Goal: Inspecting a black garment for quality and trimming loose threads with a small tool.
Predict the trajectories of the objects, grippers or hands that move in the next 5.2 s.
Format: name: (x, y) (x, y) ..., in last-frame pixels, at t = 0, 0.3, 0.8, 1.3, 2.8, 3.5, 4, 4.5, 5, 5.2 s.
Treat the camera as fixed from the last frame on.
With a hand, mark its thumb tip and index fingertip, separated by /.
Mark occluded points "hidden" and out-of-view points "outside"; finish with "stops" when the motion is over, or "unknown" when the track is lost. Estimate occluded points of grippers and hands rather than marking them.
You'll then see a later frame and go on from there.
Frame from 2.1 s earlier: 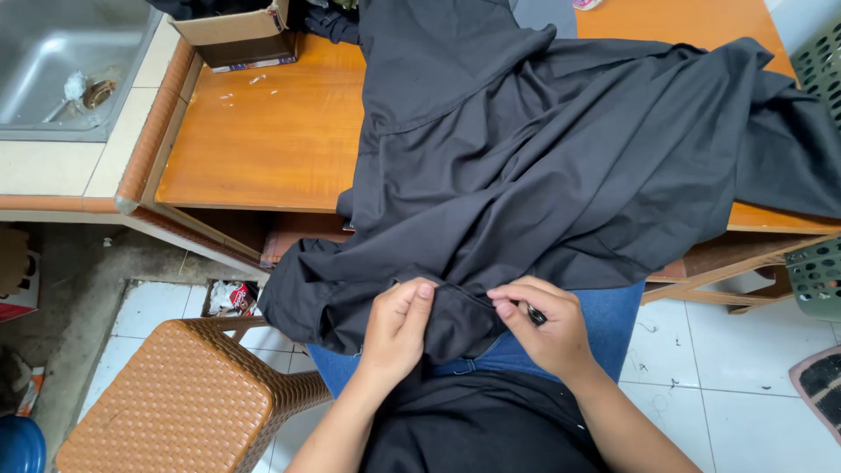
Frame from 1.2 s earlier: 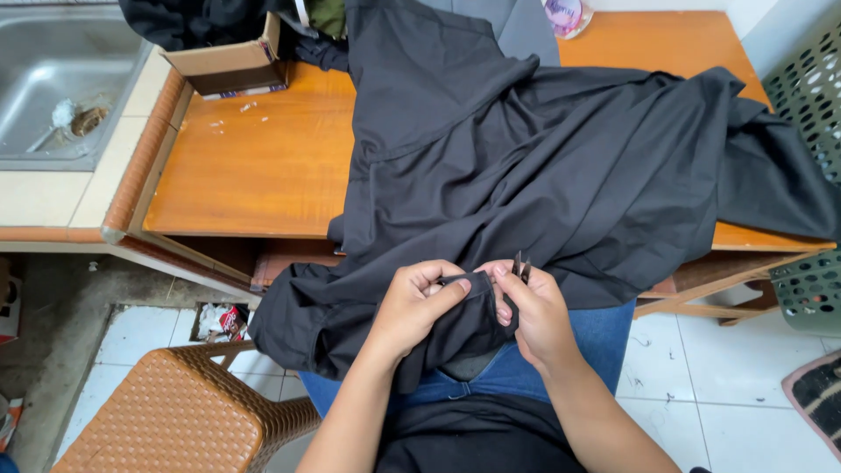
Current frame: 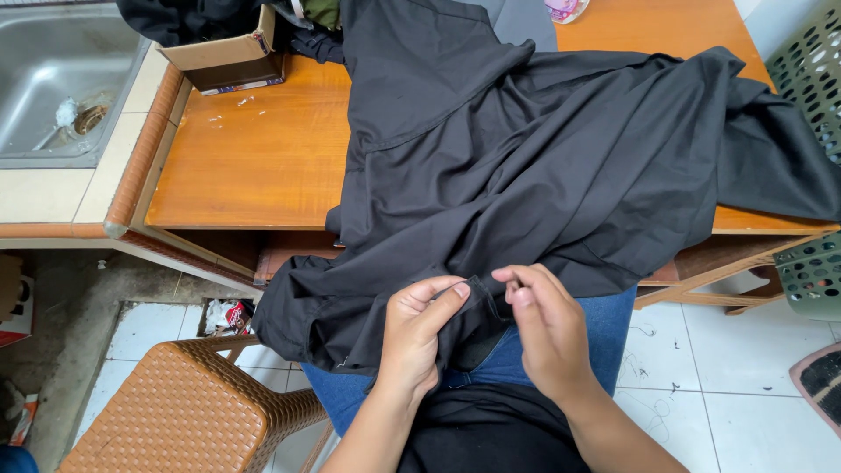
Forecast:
small black thread snips: (515, 288) (506, 307) (505, 305) (508, 303) (505, 309) (514, 309) (534, 305) (543, 301) (525, 297) (520, 288)
left hand: (468, 289)/(468, 278) (467, 292)/(469, 281) (470, 294)/(473, 281) (476, 293)/(478, 283) (472, 293)/(477, 284) (469, 290)/(476, 282) (470, 292)/(496, 296) (468, 286)/(483, 295) stops
right hand: (522, 290)/(495, 276) (485, 303)/(489, 280) (486, 299)/(492, 278) (489, 295)/(495, 274) (486, 299)/(486, 294) (487, 298)/(490, 287) (495, 296)/(494, 295) (517, 285)/(504, 276) (498, 292)/(493, 302) (496, 287)/(490, 293)

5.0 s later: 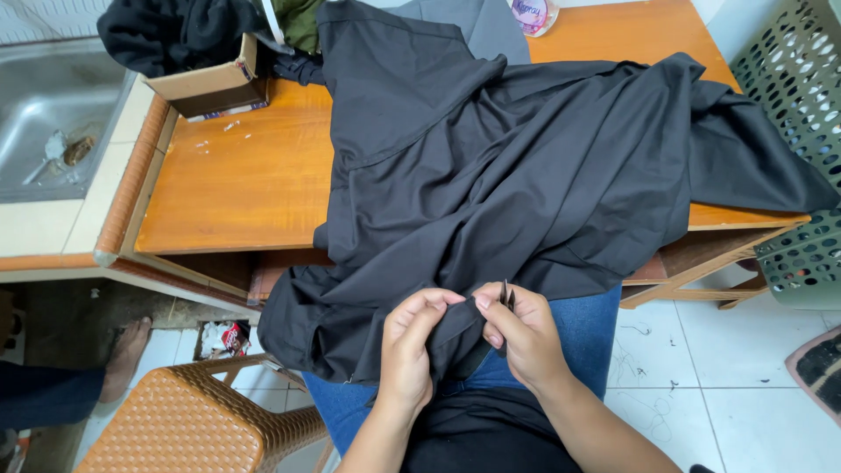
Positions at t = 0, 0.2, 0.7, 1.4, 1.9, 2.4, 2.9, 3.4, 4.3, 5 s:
black shirt: (513, 193) (511, 191) (518, 189) (538, 191) (533, 188) (528, 189) (525, 190) (524, 188) (517, 189) (509, 191)
small black thread snips: (507, 302) (502, 294) (542, 279) (567, 333) (593, 291) (569, 297) (561, 311) (565, 321) (559, 312) (534, 331)
left hand: (442, 302)/(462, 303) (443, 301)/(461, 302) (487, 316)/(494, 290) (505, 297)/(506, 272) (503, 302)/(510, 279) (507, 315)/(512, 300) (496, 301)/(493, 285) (510, 318)/(511, 318) (509, 318)/(506, 316) (506, 331)/(505, 323)
right hand: (480, 298)/(476, 309) (479, 294)/(473, 300) (518, 270)/(509, 288) (533, 298)/(531, 300) (575, 273)/(553, 256) (554, 279)/(528, 297) (525, 297)/(524, 317) (531, 308)/(523, 316) (515, 312)/(535, 283) (517, 339)/(532, 309)

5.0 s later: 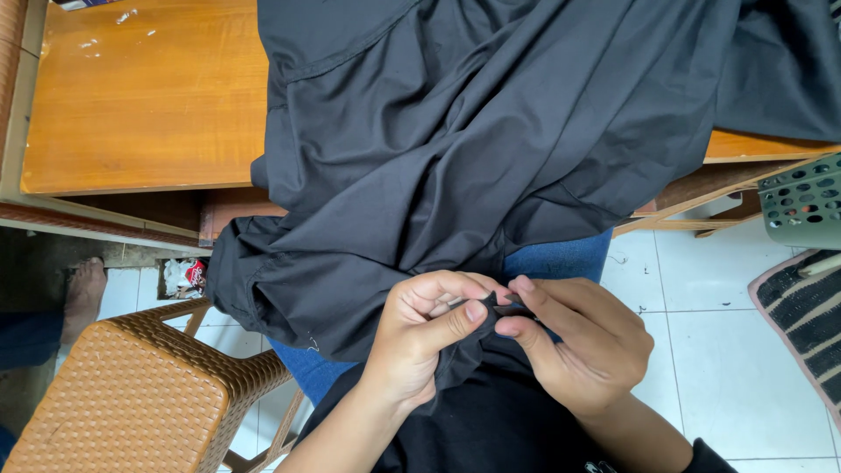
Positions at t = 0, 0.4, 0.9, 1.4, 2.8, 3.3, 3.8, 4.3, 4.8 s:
small black thread snips: (520, 313) (508, 305) (507, 303) (502, 294) (532, 313) (555, 279) (556, 272) (558, 319) (529, 377)
left hand: (485, 309)/(485, 299) (489, 310)/(489, 298) (488, 305)/(491, 293) (487, 299)/(487, 288) (488, 295)/(493, 286) (492, 296)/(500, 291) (490, 292)/(500, 287) (491, 296)/(492, 296) (475, 296)/(463, 321)
right hand: (498, 321)/(520, 284) (501, 315)/(516, 286) (498, 312)/(513, 286) (506, 290)/(514, 280) (483, 299)/(499, 268) (517, 266)/(518, 278) (525, 256)/(507, 274) (513, 293)/(518, 299) (487, 337)/(494, 334)

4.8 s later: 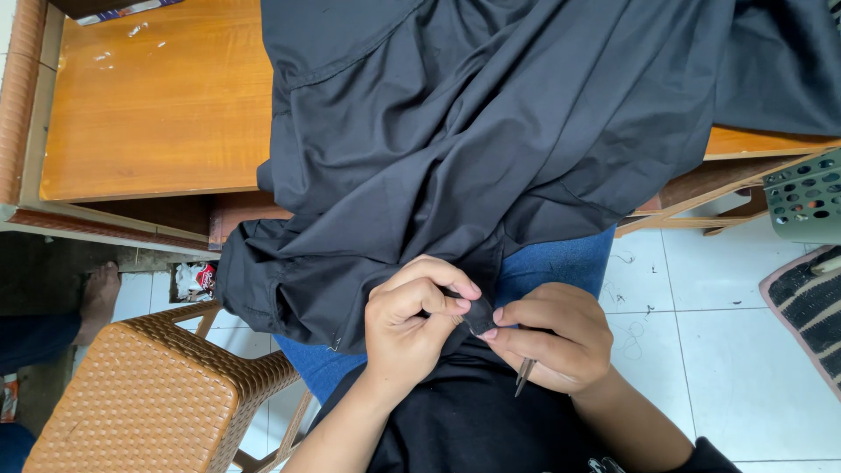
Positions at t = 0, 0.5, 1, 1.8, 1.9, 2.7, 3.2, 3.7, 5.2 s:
small black thread snips: (524, 372) (534, 374) (524, 362) (504, 352) (505, 349) (506, 336) (503, 329) (526, 339) (511, 326)
left hand: (471, 294)/(459, 318) (466, 305)/(451, 330) (464, 310)/(451, 329) (477, 336)/(468, 344) (478, 335)/(470, 344) (481, 318)/(468, 335) (482, 316)/(475, 329) (478, 311)/(472, 324) (476, 303)/(464, 322)
right hand: (484, 333)/(490, 330) (487, 336)/(506, 337) (493, 375)/(478, 321) (504, 369)/(514, 338) (505, 361)/(514, 331) (497, 344)/(511, 323) (496, 338)/(508, 320) (514, 365)/(514, 313) (491, 329)/(513, 324)

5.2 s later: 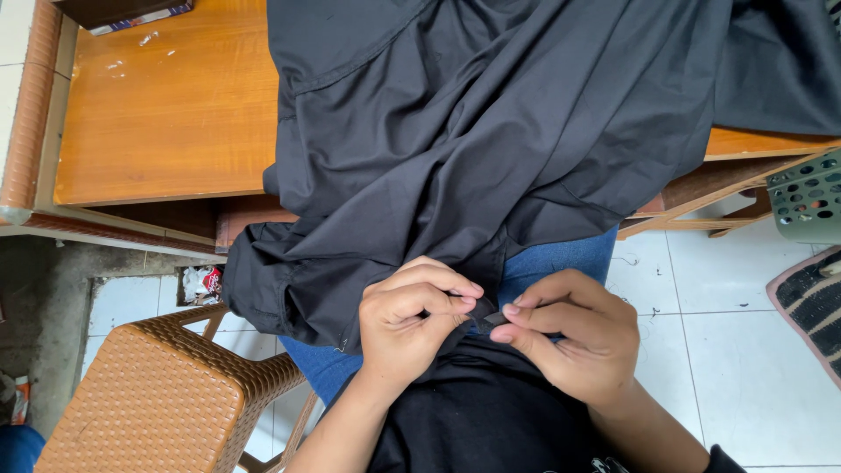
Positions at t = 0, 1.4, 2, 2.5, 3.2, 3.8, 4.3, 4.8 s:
small black thread snips: (513, 323) (539, 297) (523, 294) (495, 285) (494, 286) (491, 284) (537, 296) (530, 303)
left hand: (478, 300)/(466, 318) (476, 290)/(483, 304) (478, 289)/(478, 279) stops
right hand: (493, 326)/(514, 321) (492, 300)/(494, 294) (505, 298)/(511, 268) (487, 293)/(501, 281) (487, 288)/(502, 278) (483, 293)/(499, 278) (514, 299)/(501, 266) (497, 293)/(501, 311)

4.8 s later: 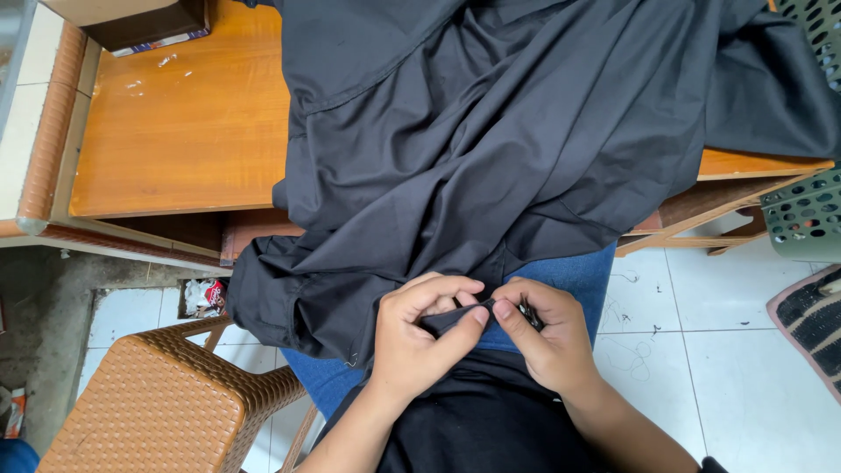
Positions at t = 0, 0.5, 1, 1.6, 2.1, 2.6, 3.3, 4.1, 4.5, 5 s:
black shirt: (499, 139) (494, 141) (496, 140) (493, 140) (482, 152) (450, 156) (441, 129) (448, 52) (438, 106) (459, 72)
small black thread snips: (530, 314) (518, 311) (508, 311) (504, 312) (602, 262) (648, 238) (713, 205) (703, 135) hidden hidden
left hand: (482, 310)/(482, 290) (489, 310)/(492, 310) (493, 315)/(499, 310) (492, 312)/(498, 310) (149, 221)/(150, 226) unknown
right hand: (498, 303)/(501, 322) (513, 312)/(507, 291) (512, 312)/(504, 296) (508, 308)/(500, 298) (574, 258)/(576, 260) (487, 286)/(481, 271) (726, 165)/(701, 201) (670, 94)/(685, 111) (656, 149)/(678, 178) outside

